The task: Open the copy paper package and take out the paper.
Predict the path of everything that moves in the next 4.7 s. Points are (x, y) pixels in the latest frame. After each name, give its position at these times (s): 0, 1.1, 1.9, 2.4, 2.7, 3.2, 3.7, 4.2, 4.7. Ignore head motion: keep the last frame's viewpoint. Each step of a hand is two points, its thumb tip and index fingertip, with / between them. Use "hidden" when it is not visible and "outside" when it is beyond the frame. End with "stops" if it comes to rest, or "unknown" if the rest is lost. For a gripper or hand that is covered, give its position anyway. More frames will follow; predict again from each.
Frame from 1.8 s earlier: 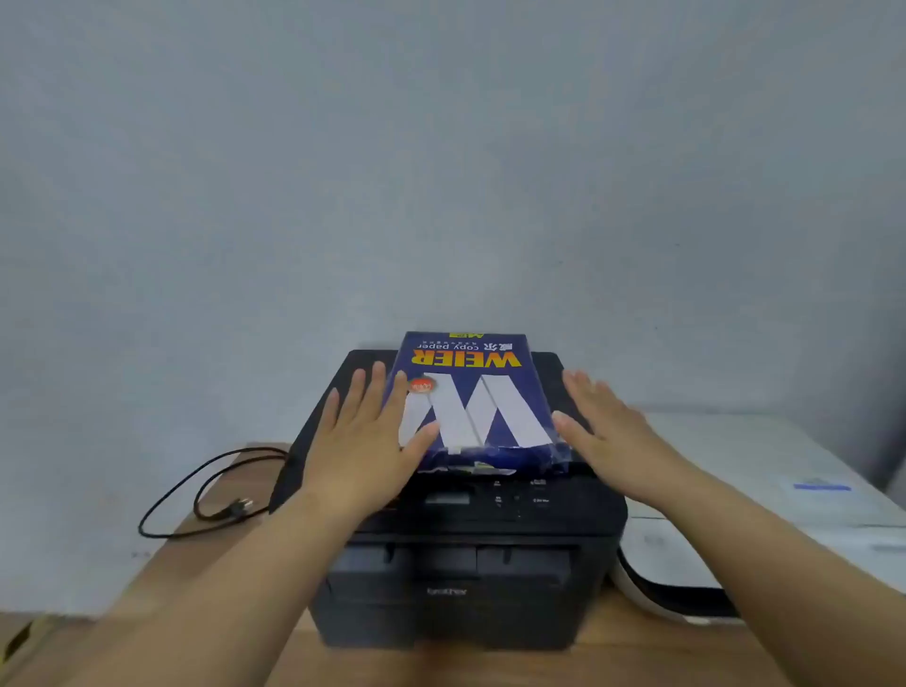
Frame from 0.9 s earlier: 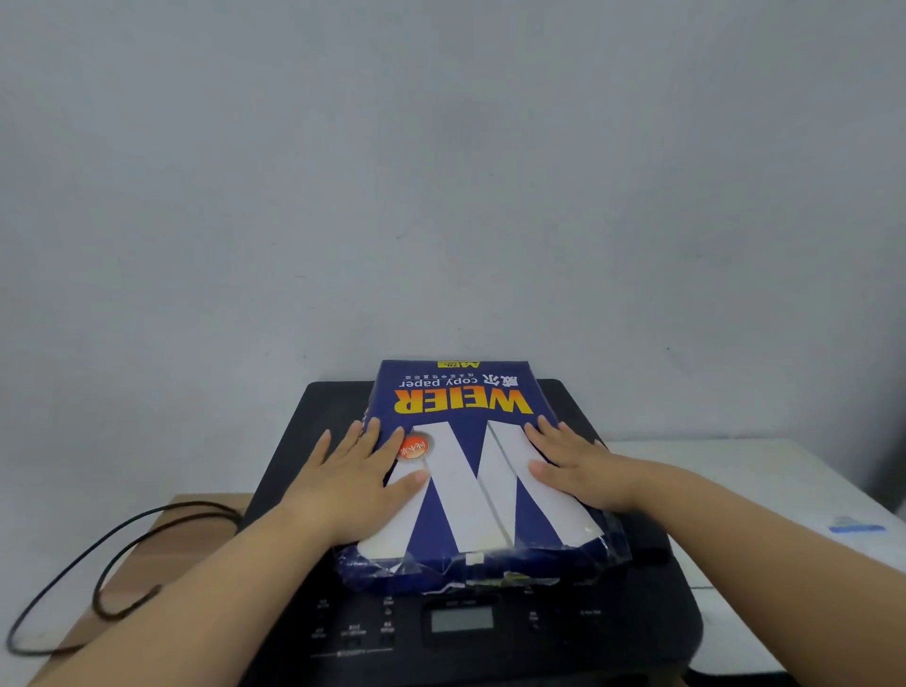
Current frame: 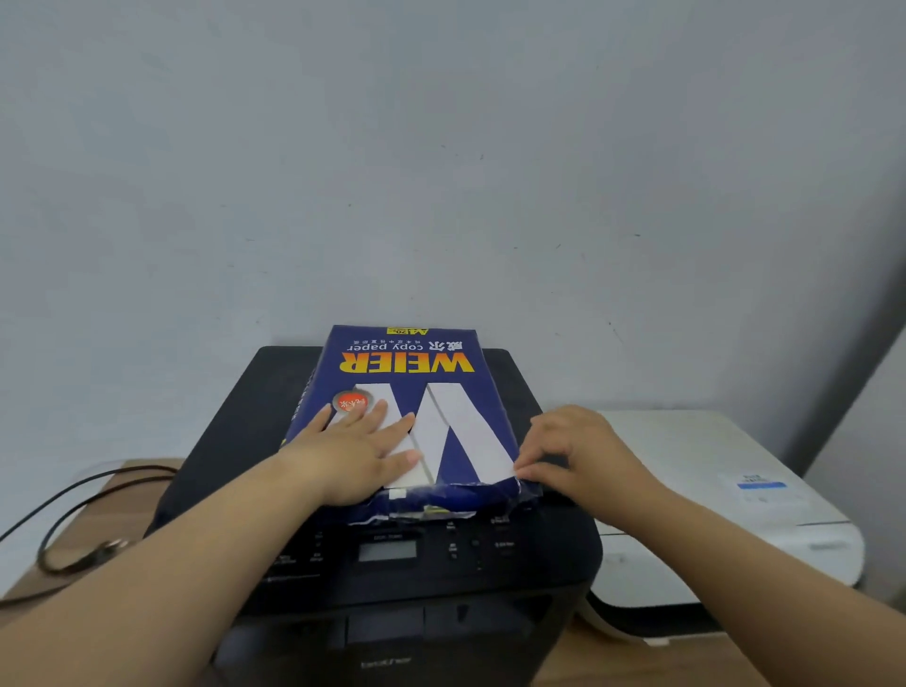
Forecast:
left hand: (405, 451)/(412, 410) (366, 445)/(389, 418) (366, 457)/(390, 422) (373, 455)/(391, 420) stops
right hand: (505, 470)/(508, 473) (447, 464)/(452, 470) (460, 469)/(472, 489) (433, 475)/(448, 458) (436, 464)/(447, 498) (428, 467)/(437, 469) (433, 457)/(437, 454) (431, 456)/(425, 467) (420, 461)/(415, 447)

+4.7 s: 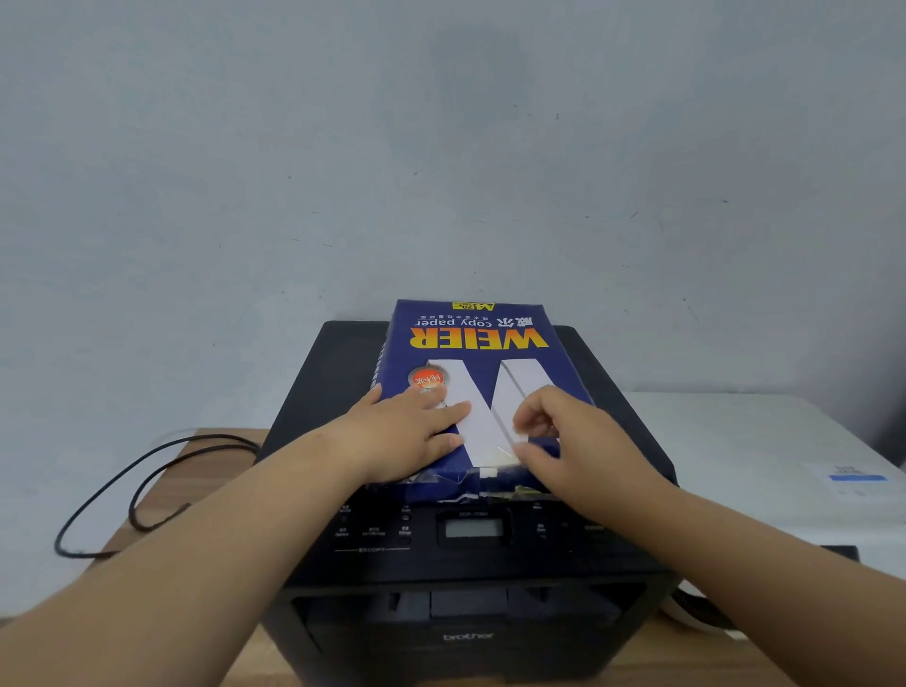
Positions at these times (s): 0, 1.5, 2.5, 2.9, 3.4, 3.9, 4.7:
left hand: (456, 431)/(469, 395) (461, 432)/(456, 385) (384, 435)/(374, 458) (395, 447)/(389, 467) (404, 478)/(410, 470) (379, 564)/(392, 538) (491, 595)/(457, 554)
right hand: (510, 438)/(507, 423) (543, 549)/(536, 562) (444, 435)/(406, 432) (471, 415)/(412, 435) (464, 420)/(410, 434) (439, 430)/(415, 430) (559, 493)/(524, 425)

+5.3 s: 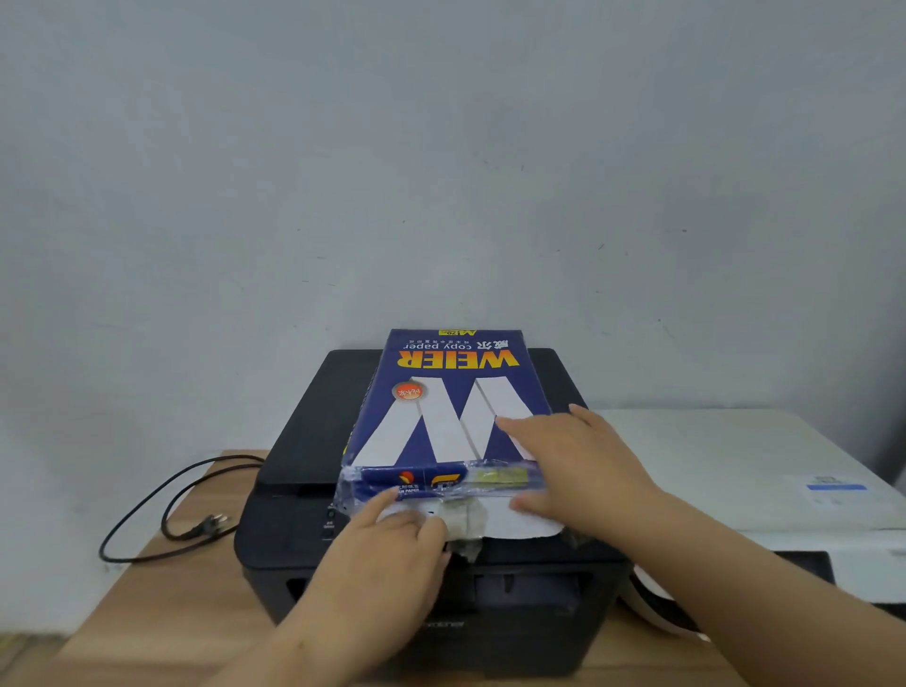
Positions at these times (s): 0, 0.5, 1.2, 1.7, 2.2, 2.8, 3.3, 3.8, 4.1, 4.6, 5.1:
stack of white paper sheets: hidden hidden hidden (448, 468) (448, 468) (444, 461) (443, 459) (443, 456) (439, 476) (446, 526) (447, 565)
left hand: (448, 574)/(428, 580) (419, 515)/(418, 484) (399, 491)/(453, 463) (406, 448)/(451, 424) (424, 440)/(449, 421) (410, 446)/(449, 413) (413, 443)/(449, 408) (414, 440)/(450, 414) (415, 451)/(451, 444) (314, 489)/(307, 517) (363, 567)/(387, 580)
right hand: (503, 491)/(490, 406) (509, 464)/(493, 430) (547, 501)/(490, 469) (500, 455)/(491, 432) (484, 504)/(485, 491) (476, 492)/(482, 489) (496, 489)/(480, 492) (467, 465)/(473, 478) (467, 487)/(480, 514) (485, 570)/(503, 599) (456, 660)/outside

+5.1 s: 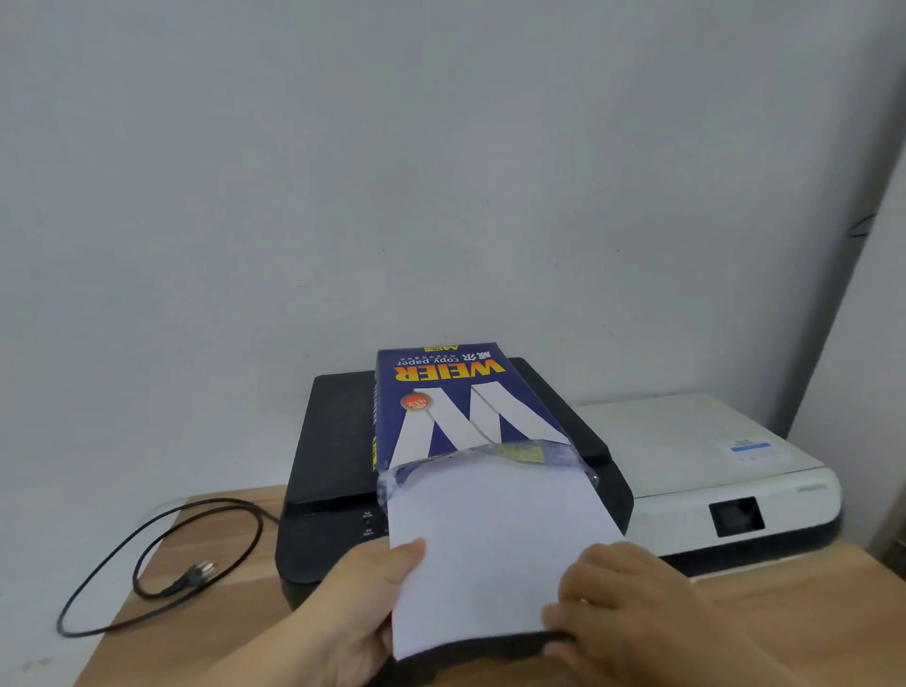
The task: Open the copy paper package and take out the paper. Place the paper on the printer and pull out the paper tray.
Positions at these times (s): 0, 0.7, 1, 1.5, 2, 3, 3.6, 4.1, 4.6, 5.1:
stack of white paper sheets: (495, 541) (532, 569) (585, 646) (847, 441) (777, 233) (723, 325) (709, 432) (690, 438) stops
left hand: (427, 553)/(447, 562) (440, 610)/(466, 614) outside (704, 513)/(718, 525) (651, 324)/(652, 299) (678, 333)/(676, 341) (674, 437)/(673, 447) (654, 445)/(624, 440) (654, 447)/(607, 434) (685, 481)/(639, 453)
right hand: (544, 596)/(560, 620) (633, 560)/(617, 563) (720, 641)/(684, 640) outside (905, 301)/(883, 285) (795, 330)/(773, 334) (746, 418)/(738, 428) (726, 428)/(729, 428) (724, 437)/(729, 419) (768, 450)/(768, 422)

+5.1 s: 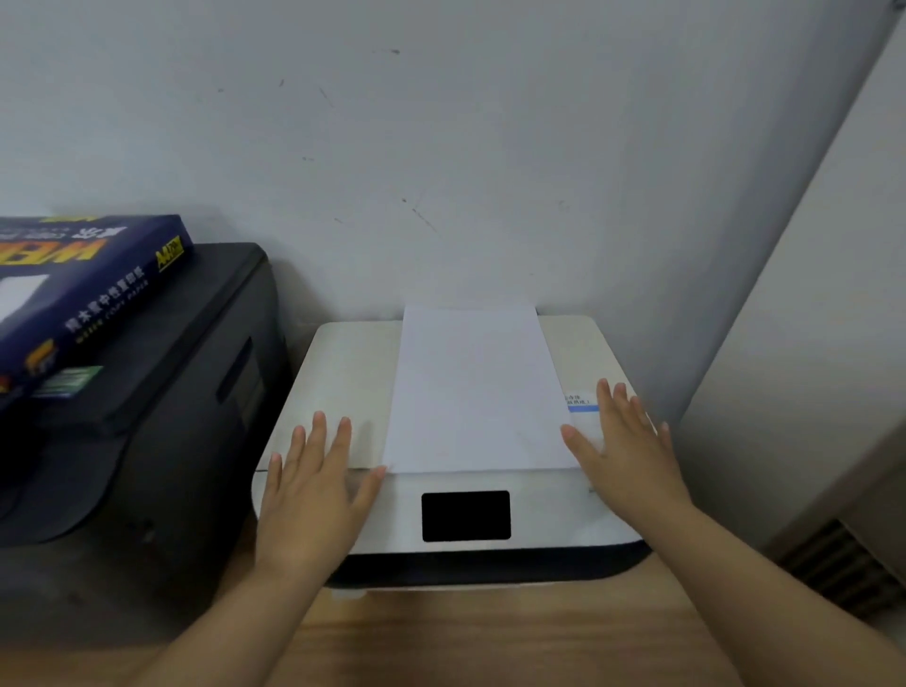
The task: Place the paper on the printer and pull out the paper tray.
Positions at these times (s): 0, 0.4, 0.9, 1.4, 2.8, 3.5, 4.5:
white printer paper tray: hidden (461, 586) (461, 586) (461, 586) (464, 598) (465, 598) (469, 614)
left hand: (378, 457)/(339, 404) (417, 639)/(411, 614) (407, 642)/(327, 579) (386, 624)/(386, 608) (417, 603)/(419, 593) (353, 590)/(315, 568) (328, 619)/(302, 572)
right hand: (567, 421)/(604, 374) (547, 572)/(612, 506) (569, 582)/(676, 548) (535, 620)/(528, 607) (518, 595)/(516, 588) (582, 587)/(613, 565) (602, 608)/(639, 569)

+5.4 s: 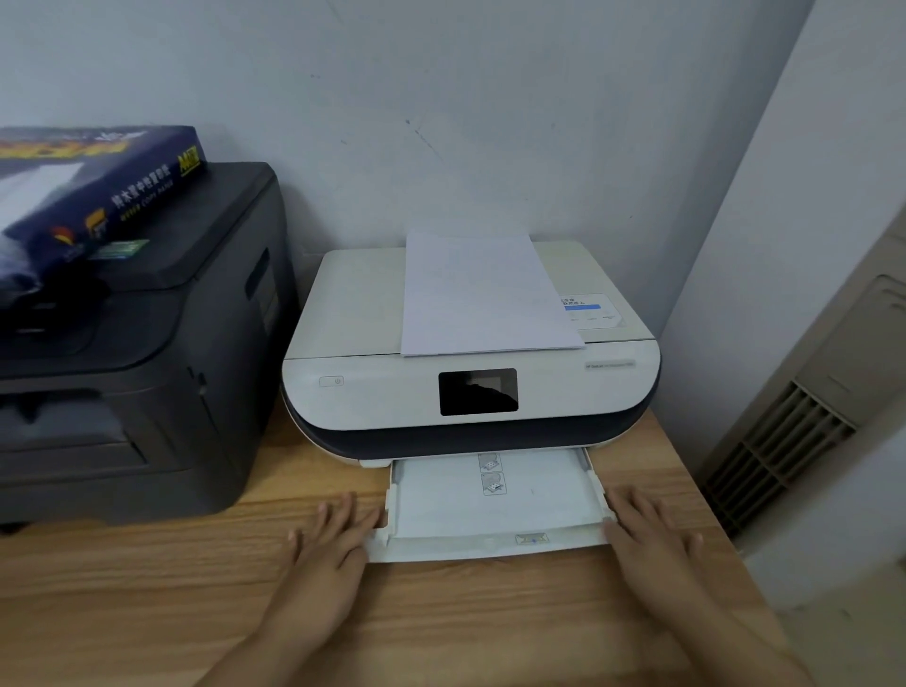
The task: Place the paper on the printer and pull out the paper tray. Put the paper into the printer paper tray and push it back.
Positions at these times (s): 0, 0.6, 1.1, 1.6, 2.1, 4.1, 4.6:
white printer paper tray: (491, 506) (496, 511) (499, 535) (504, 568) (509, 582) hidden hidden
left hand: (359, 527)/(378, 486) (383, 509)/(385, 479) (365, 527)/(391, 512) (352, 557)/(362, 533) (355, 569)/(377, 571) (392, 307)/(406, 303) unknown
right hand: (609, 509)/(605, 474) (605, 485)/(603, 466) (629, 506)/(615, 491) (653, 514)/(642, 507) (666, 534)/(629, 547) (548, 293)/(553, 293) (549, 293)/(551, 289)

